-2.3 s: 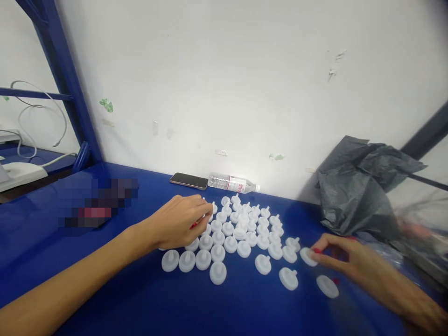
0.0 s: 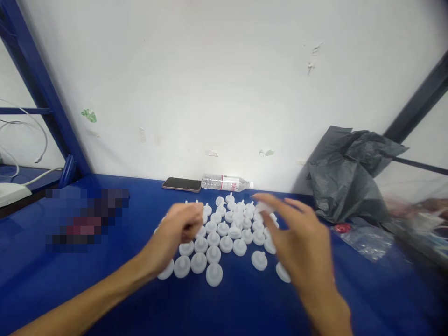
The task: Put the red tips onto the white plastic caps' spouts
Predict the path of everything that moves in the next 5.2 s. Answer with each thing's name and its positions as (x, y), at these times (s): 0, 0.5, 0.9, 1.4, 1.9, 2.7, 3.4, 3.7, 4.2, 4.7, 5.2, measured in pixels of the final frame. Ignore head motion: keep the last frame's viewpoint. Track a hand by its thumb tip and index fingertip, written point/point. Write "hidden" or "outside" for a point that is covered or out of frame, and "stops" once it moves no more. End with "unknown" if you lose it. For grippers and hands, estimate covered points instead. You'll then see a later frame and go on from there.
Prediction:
white plastic cap: (263, 207) (300, 234) (295, 245) stops
white plastic cap: (320, 273) (320, 273) (320, 273) (321, 269) (268, 251) (231, 258) (291, 201) (319, 221) (308, 248) (300, 254) (298, 254)
small red tip: (328, 268) (328, 268) (328, 268) (329, 264) (262, 249) hidden hidden hidden hidden hidden hidden
left hand: (200, 200)/(186, 224) (190, 211)/(187, 223) (187, 214)/(186, 226) (187, 216)/(188, 226) (204, 230)/(209, 231) (218, 257)/(211, 265) (189, 209)/(179, 235) (191, 208)/(187, 220) (190, 215)/(187, 228) (192, 217)/(191, 227) (195, 208)/(199, 214)
right hand: (265, 211)/(249, 201) (296, 224)/(295, 228) (296, 242)/(295, 241) (316, 266)/(325, 274) (259, 254)/(258, 249) (204, 275)/(225, 252) (278, 206)/(277, 199) (310, 216)/(311, 219) (294, 233)/(298, 238) (290, 246)/(305, 252) (300, 250)/(293, 230)

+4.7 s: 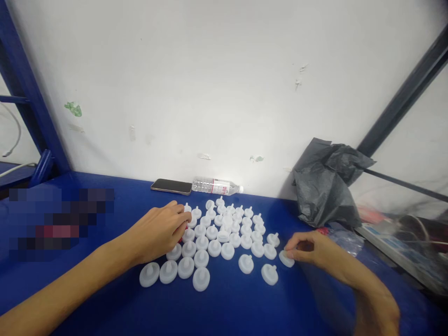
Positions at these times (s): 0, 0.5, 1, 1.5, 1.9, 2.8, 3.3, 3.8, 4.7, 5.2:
left hand: (183, 221)/(181, 231) (186, 211)/(190, 218) (170, 190)/(178, 197) (160, 184)/(166, 196) (161, 185)/(163, 196) (164, 184)/(163, 194) (170, 197)/(169, 187) unknown
right hand: (277, 251)/(291, 256) (286, 255)/(281, 236) (276, 255)/(270, 238) (274, 243)/(273, 241) (276, 244)/(274, 241) (280, 232)/(279, 235) (270, 193)/(271, 205) (266, 202)/(267, 211) (258, 215)/(262, 208) (258, 214)/(263, 209)

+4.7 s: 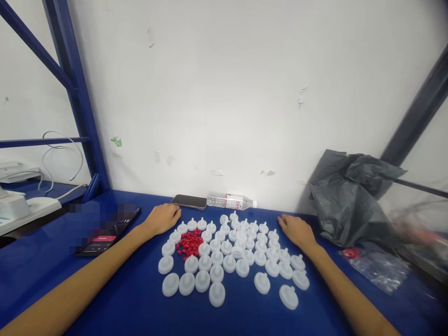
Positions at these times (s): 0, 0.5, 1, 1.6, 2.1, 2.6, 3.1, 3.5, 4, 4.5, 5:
white plastic cap: (182, 228) (182, 228) (182, 228) (185, 228) (203, 231) (223, 235) (224, 235) (224, 237) (227, 238) (226, 241) (226, 235)
right hand: (275, 230)/(279, 222) (275, 230)/(280, 223) (275, 230)/(280, 223) (280, 217)/(281, 229) (290, 201)/(288, 214) (221, 242)/(206, 237) (227, 240)/(211, 230) (227, 241)/(217, 235) (226, 242)/(220, 235) (226, 243)/(218, 237) (228, 238)/(221, 228)

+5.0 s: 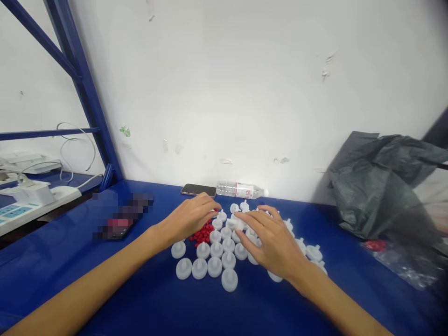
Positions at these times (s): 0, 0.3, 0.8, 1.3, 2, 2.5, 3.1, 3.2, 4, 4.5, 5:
white plastic cap: (237, 223) (237, 222) (239, 220) (230, 235) (203, 197) (196, 201) hidden hidden hidden hidden hidden
white plastic cap: (203, 213) (203, 213) (203, 213) (203, 213) (203, 213) (203, 213) (204, 213) (203, 211) (237, 225) (237, 228) (237, 223)
left hand: (216, 210)/(219, 212) (227, 221)/(228, 221) (231, 222)/(233, 225) (246, 258)/(251, 230) (216, 195)/(210, 200) (193, 196)/(196, 200) (207, 206)/(206, 209) (206, 205)/(206, 209) (206, 213)/(209, 217) (206, 221)/(208, 223) (218, 211)/(218, 214)
right hand: (239, 226)/(232, 216) (239, 225)/(232, 215) (240, 224)/(232, 213) (240, 230)/(223, 226) (244, 227)/(230, 223) (241, 231)/(224, 223) (240, 232)/(222, 230) (240, 232)/(222, 229) (235, 227)/(232, 220) (234, 230)/(230, 222) (236, 227)/(233, 217)

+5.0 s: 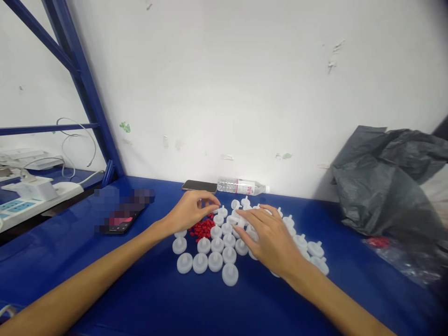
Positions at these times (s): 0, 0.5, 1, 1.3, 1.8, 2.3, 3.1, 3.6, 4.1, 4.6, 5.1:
white plastic cap: (237, 219) (237, 221) (236, 228) (236, 220) (194, 199) (193, 200) stops
white plastic cap: (214, 208) (214, 208) (214, 208) (214, 208) (214, 208) (214, 208) (237, 210) (242, 214) (240, 216) stops
small red tip: hidden (230, 218) (227, 227) (229, 214) hidden hidden hidden hidden hidden (193, 197) (193, 197)
left hand: (218, 207)/(218, 210) (232, 219)/(230, 220) (237, 237)/(226, 229) (235, 219)/(228, 216) (191, 194)/(196, 199) (205, 198)/(211, 199) (226, 211)/(237, 207) (210, 210)/(215, 212) (204, 215)/(207, 221) (226, 214)/(231, 216) (229, 212)/(233, 216)
right hand: (237, 223)/(233, 213) (236, 224)/(230, 214) (239, 228)/(222, 212) (237, 222)/(223, 209) (247, 213)/(236, 207) (245, 216)/(234, 214) (235, 221)/(233, 203) (241, 216)/(238, 210) (239, 218)/(235, 214) stops

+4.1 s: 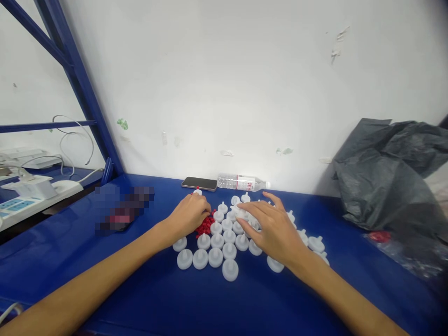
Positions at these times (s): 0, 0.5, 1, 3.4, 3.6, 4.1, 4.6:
white plastic cap: (240, 213) (237, 216) (238, 214) (188, 206) stops
white plastic cap: (188, 217) (188, 217) (188, 217) (188, 217) (188, 217) (190, 216) (234, 220)
small red tip: hidden (228, 212) (230, 210) hidden hidden hidden (185, 199)
left hand: (204, 212)/(207, 217) (226, 211)/(231, 212) (229, 209)/(233, 213) (184, 197)/(184, 207) (187, 197)/(188, 202) (186, 205)/(178, 213) (228, 207)/(219, 219)
right hand: (239, 215)/(235, 210) (239, 218)/(230, 212) (241, 217)/(231, 209) (244, 210)/(232, 200) (244, 210)/(233, 202) (244, 210)/(231, 207) (232, 223)/(227, 210)

